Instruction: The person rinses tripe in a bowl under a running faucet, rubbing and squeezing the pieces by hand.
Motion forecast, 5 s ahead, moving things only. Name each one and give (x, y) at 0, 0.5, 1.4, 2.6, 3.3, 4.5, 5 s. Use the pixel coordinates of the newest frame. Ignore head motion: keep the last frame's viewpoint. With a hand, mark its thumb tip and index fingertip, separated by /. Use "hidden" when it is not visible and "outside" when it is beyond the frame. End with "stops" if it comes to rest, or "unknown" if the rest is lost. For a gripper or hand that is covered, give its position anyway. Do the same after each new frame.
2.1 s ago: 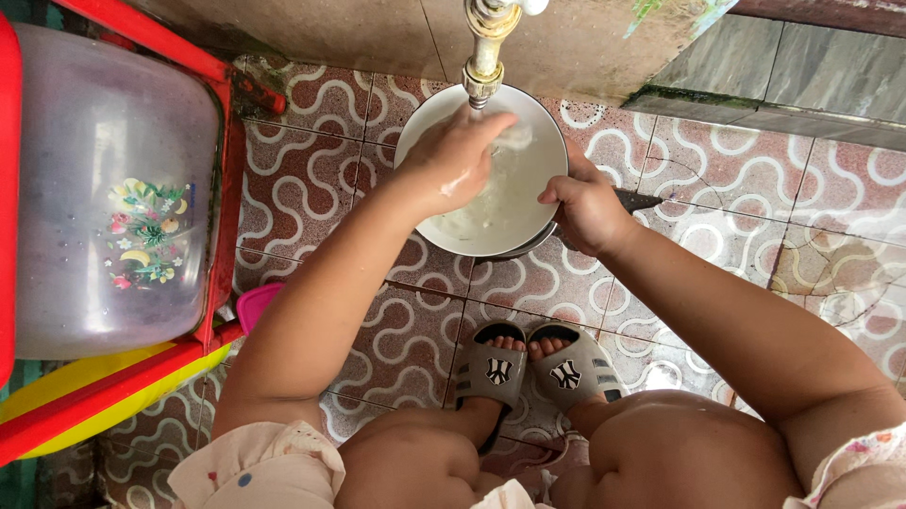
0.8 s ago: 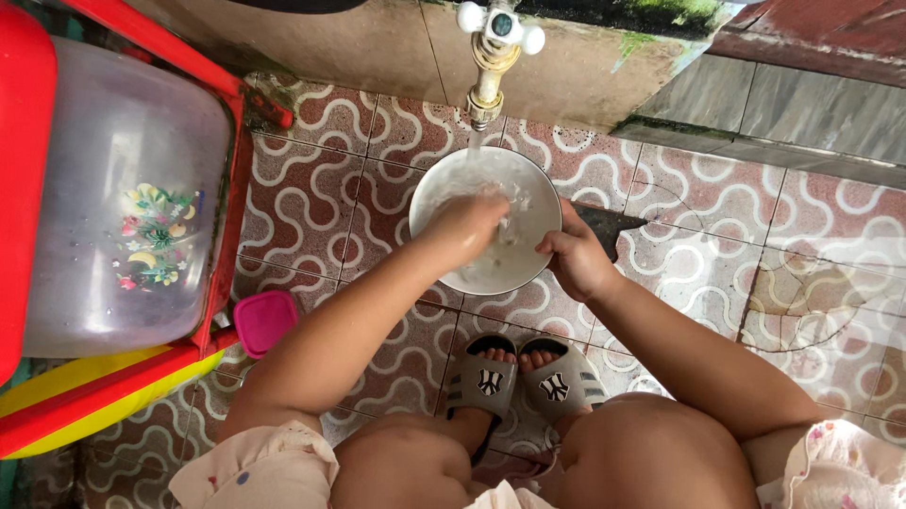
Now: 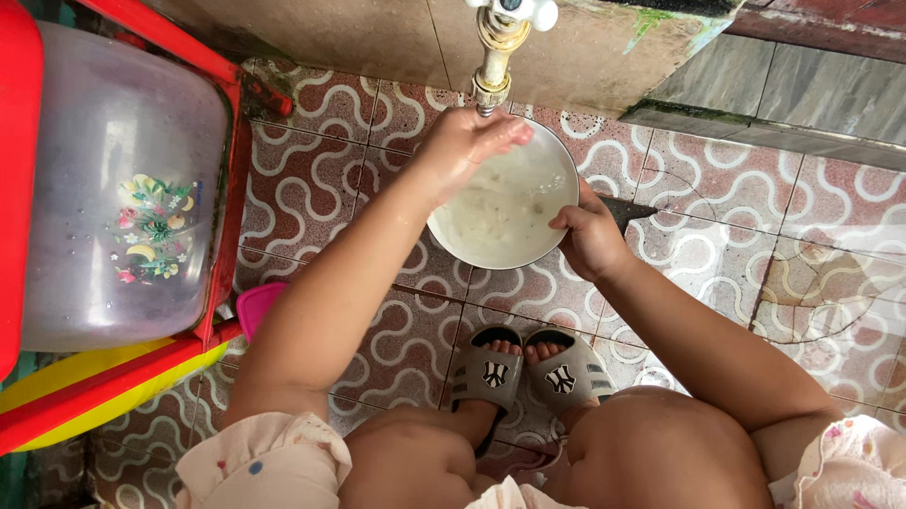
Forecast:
white enamel bowl: (501, 191) (503, 201) (491, 200) (501, 189) (497, 191) (501, 211) (500, 206)
pale tripe pieces: (498, 209) (502, 217) (488, 215) (492, 194) (489, 196) (499, 222) (524, 212)
white faucet handle: (511, 7) (532, 15) (488, 14) stops
left hand: (515, 128)/(521, 132) (562, 19)/(494, 87) (449, 225)/(442, 223) (455, 220)/(449, 201) (454, 223)/(452, 204) (460, 233)/(446, 207) (508, 236)/(523, 208)
right hand: (557, 230)/(553, 178) (556, 232)/(545, 183) (574, 197)/(599, 146) (573, 250)/(541, 240) (661, 350)/(575, 352) (548, 213)/(550, 206) (549, 217)/(544, 208)

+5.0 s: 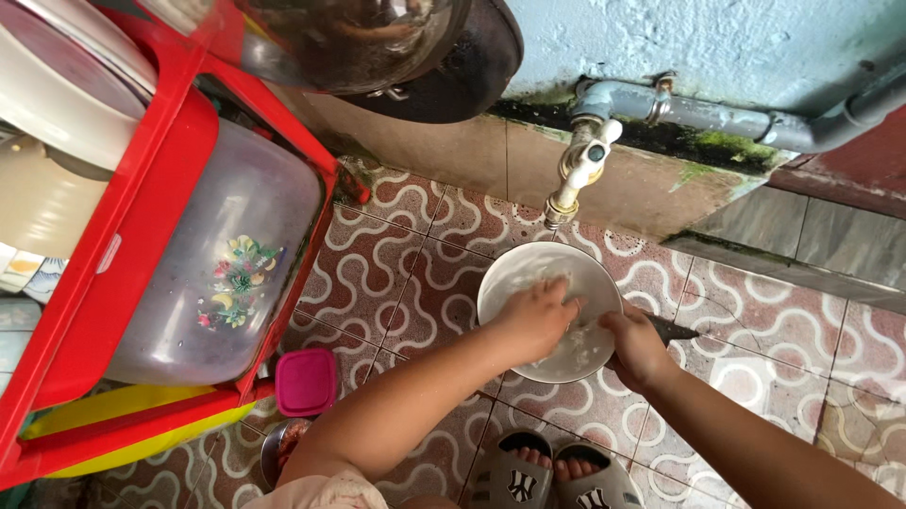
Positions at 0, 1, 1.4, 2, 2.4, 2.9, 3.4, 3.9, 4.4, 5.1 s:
pale tripe pieces: (575, 320) (571, 333) (567, 313) (569, 331) (569, 322) (569, 339) (562, 335) (566, 312) (567, 336) (571, 324)
left hand: (558, 340)/(575, 316) (558, 340)/(573, 322) (565, 321)/(557, 313) (550, 327)/(554, 318) (575, 321)/(548, 330) (547, 363)/(575, 322) (551, 323)/(553, 321) (545, 329)/(564, 296) (534, 335)/(563, 326) (528, 342)/(580, 303)

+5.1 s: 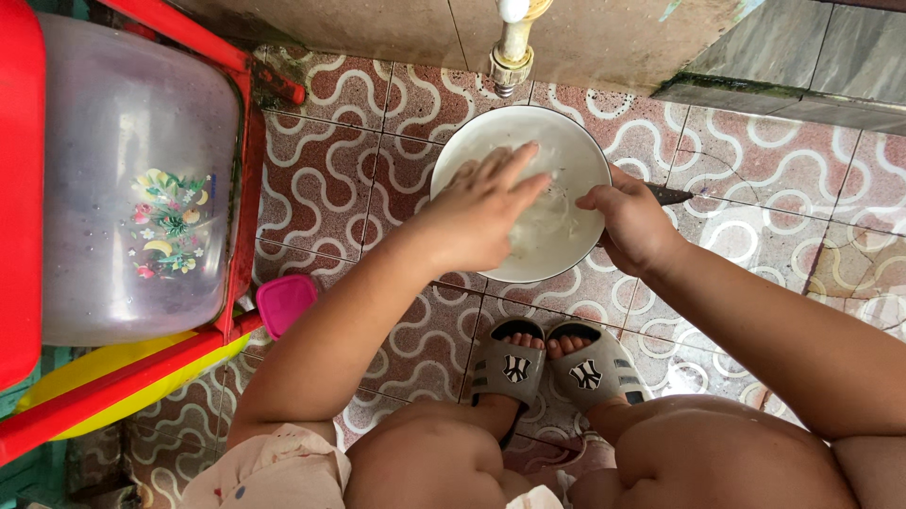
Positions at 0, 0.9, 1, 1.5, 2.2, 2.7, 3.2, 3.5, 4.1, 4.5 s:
pale tripe pieces: (541, 209) (533, 199) (528, 195) (526, 196) (522, 198) (514, 206) stops
left hand: (492, 238)/(549, 181) (487, 199)/(524, 156) (479, 178)/(497, 151) (425, 183)/(436, 184) (426, 190)/(442, 182) (419, 205)/(440, 184) (414, 209)/(435, 183) (416, 211)/(435, 182) (414, 215)/(431, 180) (413, 215)/(426, 175)
right hand: (584, 209)/(572, 179) (590, 198)/(577, 166) (593, 198)/(579, 167) (602, 195)/(589, 153) (597, 203)/(583, 163) (564, 207)/(571, 166) (559, 211)/(579, 163) (555, 214)/(577, 162) (560, 220)/(583, 163) (561, 221)/(586, 162)

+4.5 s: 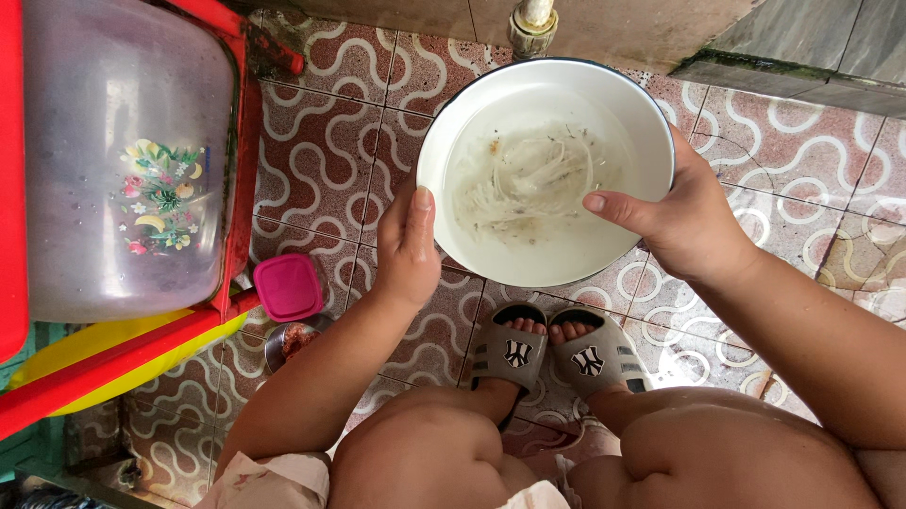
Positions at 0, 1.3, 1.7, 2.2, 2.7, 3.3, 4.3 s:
white enamel bowl: (545, 173) (546, 174) (546, 173) (538, 168) (528, 147) (521, 138) (522, 129)
pale tripe pieces: (529, 182) (535, 181) (534, 180) (531, 168) (526, 150) (527, 157) (542, 147)
left hand: (419, 195)/(433, 152) (420, 202)/(429, 153) (421, 201)/(432, 154) (459, 85)/(461, 0) unknown
right hand: (578, 206)/(608, 142) (577, 206)/(611, 137) (576, 207)/(612, 136) (615, 147)/(591, 149) (603, 131)/(584, 122) (589, 118)/(576, 118) (589, 114)/(576, 112)

